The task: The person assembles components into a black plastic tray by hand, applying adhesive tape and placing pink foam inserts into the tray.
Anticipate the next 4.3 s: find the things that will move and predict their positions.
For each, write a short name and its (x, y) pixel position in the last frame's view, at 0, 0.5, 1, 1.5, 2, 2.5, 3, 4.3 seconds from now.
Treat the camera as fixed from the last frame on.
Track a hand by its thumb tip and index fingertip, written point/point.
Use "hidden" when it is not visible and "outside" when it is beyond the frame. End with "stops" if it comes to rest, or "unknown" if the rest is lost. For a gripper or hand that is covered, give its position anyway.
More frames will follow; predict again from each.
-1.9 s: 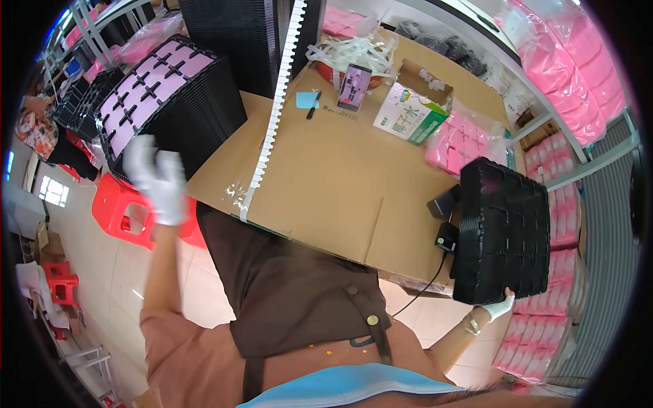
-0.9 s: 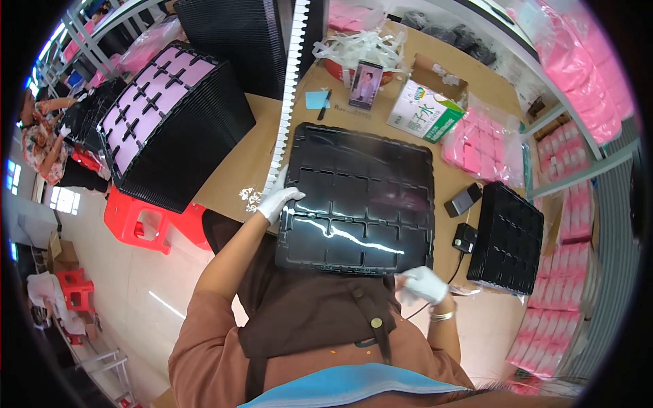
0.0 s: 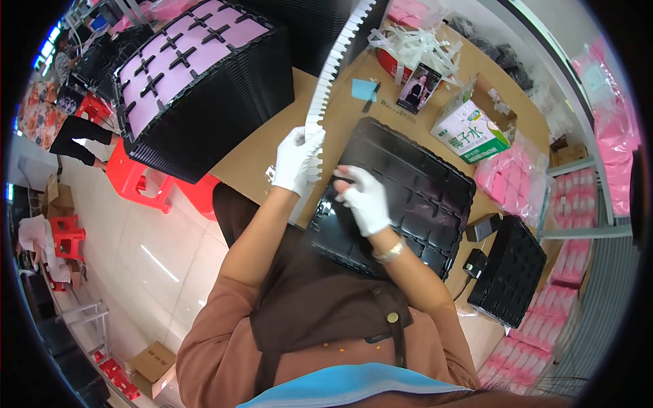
white notched adhesive tape strip: (324, 84) (320, 79) (315, 91) (299, 101) (310, 110) (330, 98) (357, 105) (346, 125)
small white tape tab: hidden hidden hidden (344, 193) (342, 226) stops
left hand: (323, 135)/(320, 133) (302, 140)/(305, 140) (313, 153)/(316, 153) (308, 151)/(312, 149) (318, 169)/(322, 170) (327, 152)/(332, 153) (351, 171)/(355, 170) (329, 194)/(332, 198)
right hand: (342, 186)/(344, 174) (347, 168)/(348, 165) (361, 158)/(366, 148) (351, 194)/(353, 191) (338, 199)/(342, 185) (399, 195)/(404, 192) (428, 187)/(434, 175) (429, 266)/(432, 265)

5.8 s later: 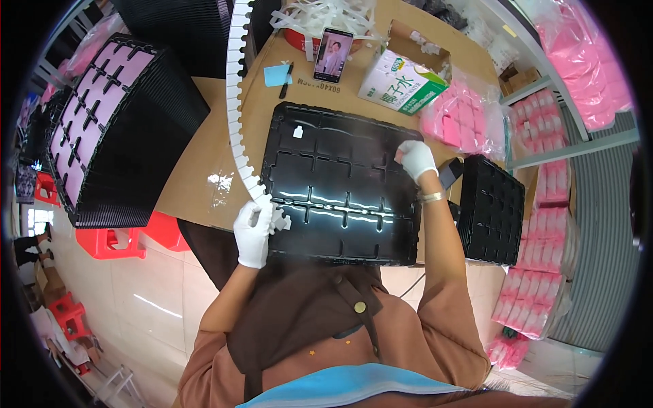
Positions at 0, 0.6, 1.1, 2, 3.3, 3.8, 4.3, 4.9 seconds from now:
white notched adhesive tape strip: (234, 102) (230, 103) (230, 109) (213, 120) (219, 102) (267, 65) stops
pink foam insert sheet: hidden hidden hidden hidden hidden (463, 111) (463, 112) (357, 173)
small white tape tab: (298, 132) (298, 132) (298, 132) (308, 142) hidden hidden hidden hidden
small white tape tab: hidden (401, 152) (335, 146) hidden hidden hidden hidden hidden
left hand: (269, 207)/(267, 207) (268, 209)/(269, 206) (270, 207)/(271, 211) (249, 203)/(257, 205) (229, 191)/(239, 191) (187, 191)/(174, 183) (281, 193)/(280, 159) (303, 158)/(304, 158)
right hand: (401, 154)/(401, 150) (405, 151)/(407, 149) (348, 141)/(344, 139) (314, 143)/(311, 143) (431, 60)/(430, 54) (439, 123)/(437, 119) (473, 135)/(472, 132) (446, 179)/(440, 178)

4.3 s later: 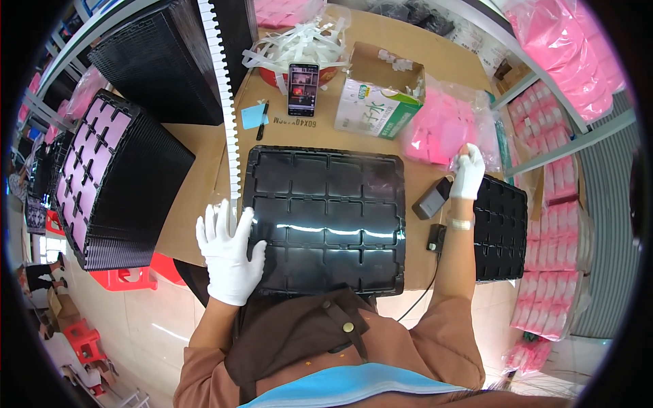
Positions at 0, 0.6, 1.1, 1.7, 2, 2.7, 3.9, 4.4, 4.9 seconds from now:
black plastic tray: (325, 219) (325, 219) (325, 219) (325, 219) (325, 219) (325, 219) (319, 218) (156, 171) (83, 178)
pink foam insert sheet: (445, 128) (329, 213) (329, 217) (323, 220) (324, 219) (324, 220) (318, 219) (151, 173) (83, 179)
left hand: (254, 241)/(246, 211) (276, 202)/(279, 201) (251, 196)/(254, 181) (264, 210)/(250, 186) (267, 216)/(254, 190) (308, 201)/(300, 175) (249, 261)/(238, 250) (115, 273)/(104, 258) (76, 251)/(77, 250)
right hand: (458, 151)/(456, 148) (426, 208)/(422, 205) (439, 210)/(430, 181) (395, 220)/(397, 213) (394, 224)/(398, 215) (405, 186)/(401, 175) (409, 234)/(412, 231) (410, 230)/(372, 179) outside

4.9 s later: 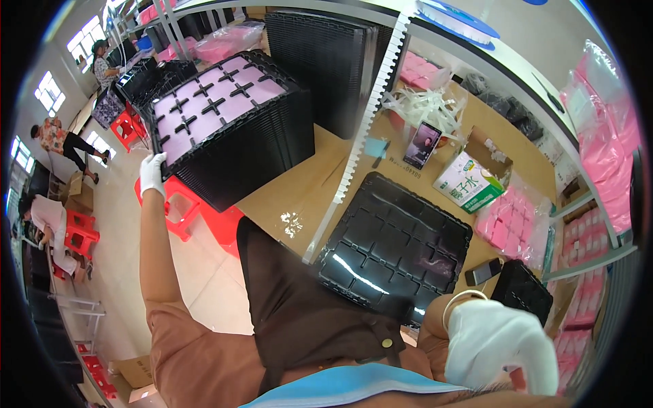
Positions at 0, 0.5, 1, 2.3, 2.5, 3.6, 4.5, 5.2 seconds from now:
black plastic tray: (216, 105) (232, 97) (227, 101) stops
white notched adhesive tape strip: (367, 122) (367, 122) (367, 122) (367, 122) (367, 122) (369, 111) (343, 115) (348, 124)
pink foam insert sheet: (216, 105) (232, 97) (227, 101) stops
left hand: (163, 153)/(164, 154) (178, 140)/(176, 137) (258, 182)/(250, 165) (257, 182)/(279, 161) (246, 188)/(272, 161) (333, 211)/(333, 210) (326, 188)/(328, 188) (322, 195)/(325, 195)
right hand: (518, 376)/(516, 382) (391, 196)/(371, 180) (353, 160)/(353, 156) (295, 234)/(302, 243) (297, 267)/(302, 266) (362, 158)/(368, 151) (335, 204)/(336, 204) (381, 194)/(386, 188)

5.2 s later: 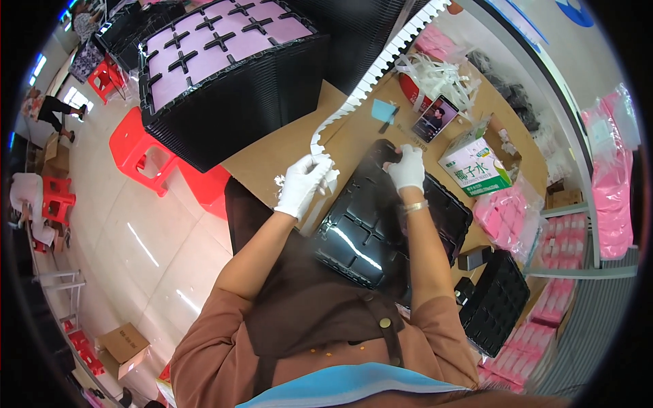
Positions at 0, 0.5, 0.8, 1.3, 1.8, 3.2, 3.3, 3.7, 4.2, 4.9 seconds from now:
white notched adhesive tape strip: (365, 84) (366, 100) (324, 107) (354, 107) (367, 105) (360, 123) (357, 122) (368, 116) stops
small white tape tab: hidden (352, 188) (349, 208) (345, 237) stops
small white tape tab: hidden hidden hidden (352, 191) (450, 219) (451, 220) (451, 220) (451, 220) (449, 222) (450, 226)
left hand: (327, 162)/(330, 161) (347, 161)/(352, 161) (328, 155)/(332, 158) (348, 169)/(351, 177) (362, 171)/(361, 172) (341, 179)/(344, 182) (337, 177)/(340, 182) (314, 173)/(309, 161) (342, 218)/(347, 212) (339, 230)/(342, 223)
right hand: (386, 165)/(393, 158) (357, 194)/(359, 192) (355, 230)/(360, 225) (355, 199)/(356, 195) (451, 218)/(452, 218) (423, 286)/(423, 284) (424, 289)/(423, 287) (454, 237)/(454, 234) (451, 222)/(451, 222) (454, 224)/(455, 225)

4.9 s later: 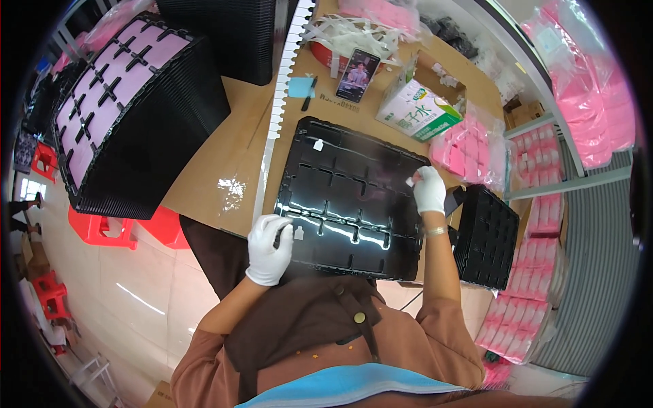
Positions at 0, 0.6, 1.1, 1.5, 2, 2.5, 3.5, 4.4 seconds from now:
small white tape tab: (318, 145) (321, 147) (319, 147) (317, 183) hidden hidden hidden hidden
right hand: (414, 177)/(416, 178) (325, 145)/(325, 146) (327, 140)/(328, 142) (329, 178)/(327, 175) (312, 235)/(306, 231) (308, 234)/(308, 229) (458, 89)/(457, 82) (473, 156)/(472, 155)

